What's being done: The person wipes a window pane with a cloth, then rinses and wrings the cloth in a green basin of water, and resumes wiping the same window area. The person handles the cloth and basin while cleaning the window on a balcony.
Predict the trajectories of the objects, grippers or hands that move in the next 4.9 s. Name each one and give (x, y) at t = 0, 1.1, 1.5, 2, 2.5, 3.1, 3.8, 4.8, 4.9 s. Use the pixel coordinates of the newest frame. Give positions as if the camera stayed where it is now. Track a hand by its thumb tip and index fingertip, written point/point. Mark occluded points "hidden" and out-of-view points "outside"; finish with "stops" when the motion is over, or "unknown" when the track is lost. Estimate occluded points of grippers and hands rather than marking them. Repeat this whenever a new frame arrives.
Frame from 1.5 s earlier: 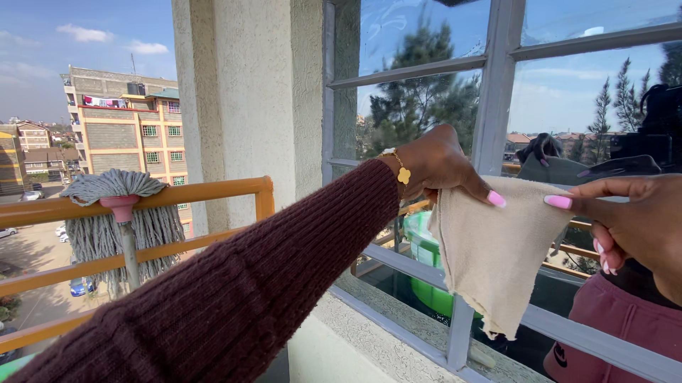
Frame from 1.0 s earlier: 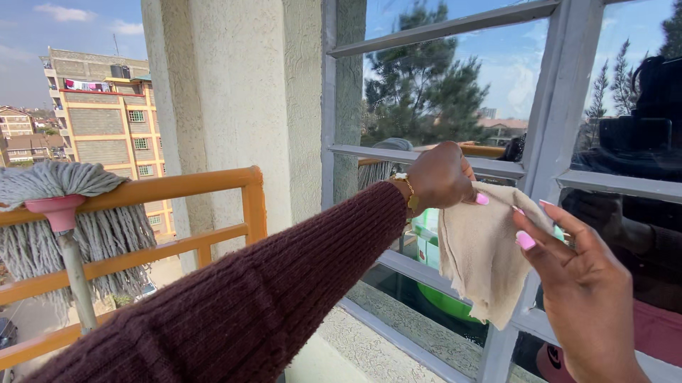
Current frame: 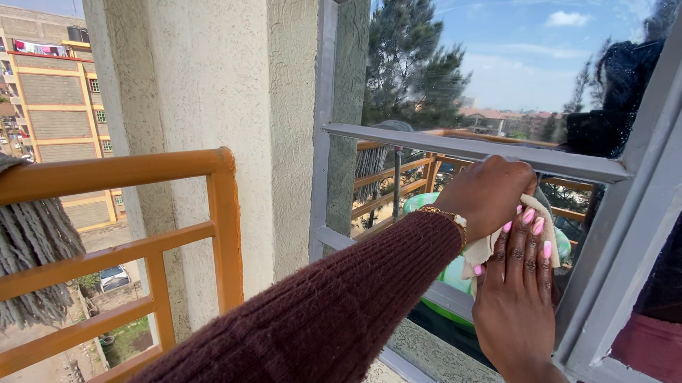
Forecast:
beige cleaning cloth: (511, 239) (471, 194) (422, 213) (499, 201) (527, 288) (563, 193) (550, 187) (450, 173) (440, 173)
left hand: (519, 200)/(519, 198) (402, 287)/(434, 215) (407, 287)/(433, 217) (443, 309)/(483, 232) (478, 317)/(531, 260) (459, 269)/(512, 228) (454, 242)/(506, 221) (404, 229)/(441, 200) (391, 229)/(431, 201)
right hand: (481, 269)/(509, 228) (504, 230)/(469, 194) (418, 251)/(417, 209) (488, 257)/(495, 217) (470, 317)/(521, 287) (502, 239)/(537, 196) (492, 238)/(531, 196) (483, 213)/(451, 170) (476, 214)/(444, 167)

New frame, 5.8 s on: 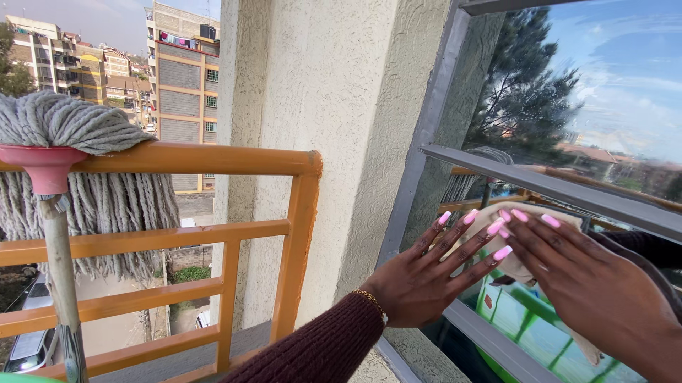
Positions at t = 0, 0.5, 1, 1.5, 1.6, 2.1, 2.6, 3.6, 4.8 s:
beige cleaning cloth: (517, 236) (467, 190) (437, 198) (436, 172) (435, 169) (428, 248) (438, 266) (517, 334) outside
left hand: (465, 293)/(501, 254) (452, 279)/(486, 240) (427, 267)/(452, 225) (426, 268)/(454, 231) (414, 268)/(445, 229) (387, 308)/(409, 241) (405, 338)/(430, 263) outside/(522, 357) outside
right hand: (536, 293)/(513, 239) (510, 254)/(497, 208) (459, 248)/(449, 226) (454, 221)/(434, 183) (447, 220)/(437, 182) (434, 281)/(421, 251) (439, 297)/(430, 285) outside/(511, 342) outside

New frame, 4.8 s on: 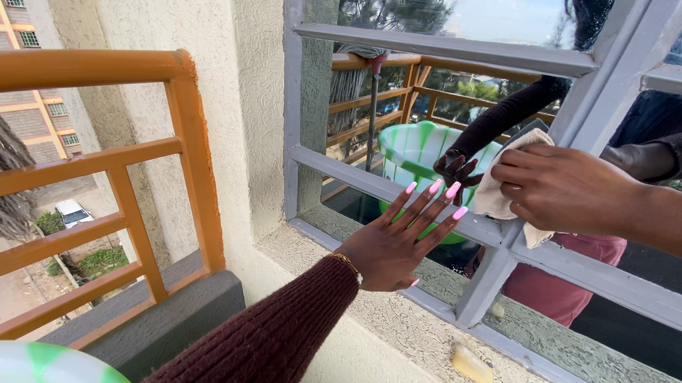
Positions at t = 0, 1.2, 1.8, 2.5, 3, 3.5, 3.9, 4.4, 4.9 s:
beige cleaning cloth: (509, 186) (457, 246) (435, 256) (375, 227) (381, 213) (341, 197) (359, 215) (325, 181) (312, 184)
left hand: (419, 285)/(458, 213) (396, 297)/(426, 241) (379, 295)/(402, 239) (355, 286)/(371, 227) (347, 287)/(358, 222) (332, 283)/(342, 219) (330, 282)/(338, 217) (317, 275)/(324, 216) (309, 272)/(314, 215)
right hand: (532, 208)/(528, 199) (475, 287)/(456, 255) (452, 288)/(428, 262) (384, 258)/(374, 241) (391, 246)/(380, 216) (351, 230)/(338, 207) (368, 240)/(354, 213) (339, 212)/(326, 186) (321, 211)/(303, 190)

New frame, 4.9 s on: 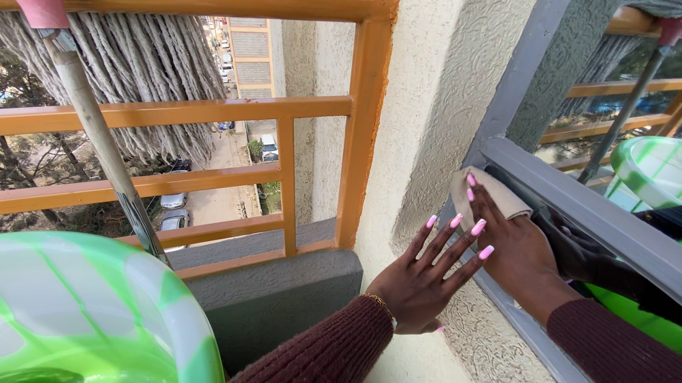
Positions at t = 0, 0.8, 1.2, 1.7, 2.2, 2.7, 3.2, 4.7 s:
beige cleaning cloth: (488, 199) (530, 287) (584, 351) outside outside outside outside hidden
left hand: (442, 329)/(483, 252) (491, 341)/(536, 300) outside/(601, 367) outside outside outside unknown
right hand: (488, 243)/(470, 203) (532, 327)/(524, 312) outside/(562, 369) outside outside outside unknown

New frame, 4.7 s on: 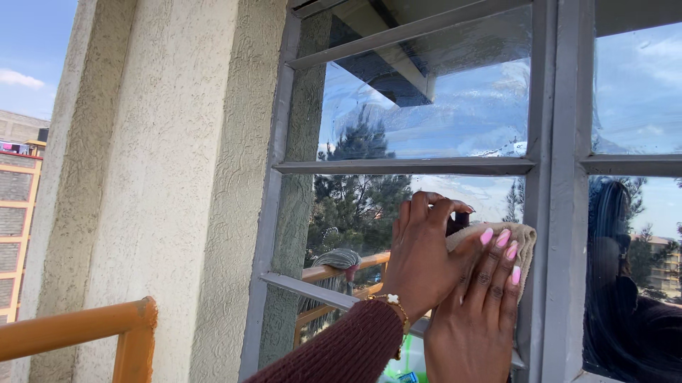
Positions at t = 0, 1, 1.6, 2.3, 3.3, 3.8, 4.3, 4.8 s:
beige cleaning cloth: (499, 250) (503, 255) (480, 209) (465, 229) (407, 220) (333, 217) (337, 274) (321, 209)
left hand: (481, 239)/(464, 212) (451, 286)/(481, 238) (405, 275)/(439, 224) (409, 324)/(411, 248) (376, 344)/(366, 255) (359, 342)/(344, 253) (314, 348)/(315, 262) (310, 303)/(319, 261)
right hand: (443, 288)/(480, 246) (455, 292)/(484, 245) (441, 255)/(461, 208) (423, 257)/(461, 207) (422, 250)/(389, 205) (336, 255)/(309, 214) (347, 298)/(318, 262) (326, 228)/(308, 193)

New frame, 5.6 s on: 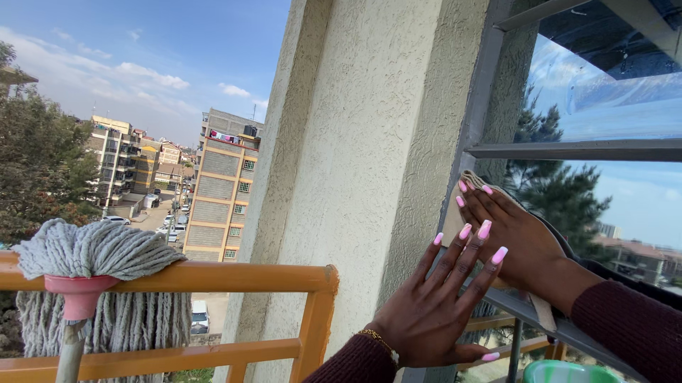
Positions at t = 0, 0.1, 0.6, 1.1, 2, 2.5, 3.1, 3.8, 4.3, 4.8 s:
beige cleaning cloth: (480, 197) (473, 216) (513, 269) outside outside outside outside outside outside outside
left hand: (497, 357)/(496, 256) (499, 362)/(500, 261) outside/(549, 280) outside outside outside outside outside outside outside
right hand: (472, 249)/(455, 200) (475, 276)/(449, 235) (516, 316)/(490, 288) outside/(602, 354) outside outside outside outside outside outside

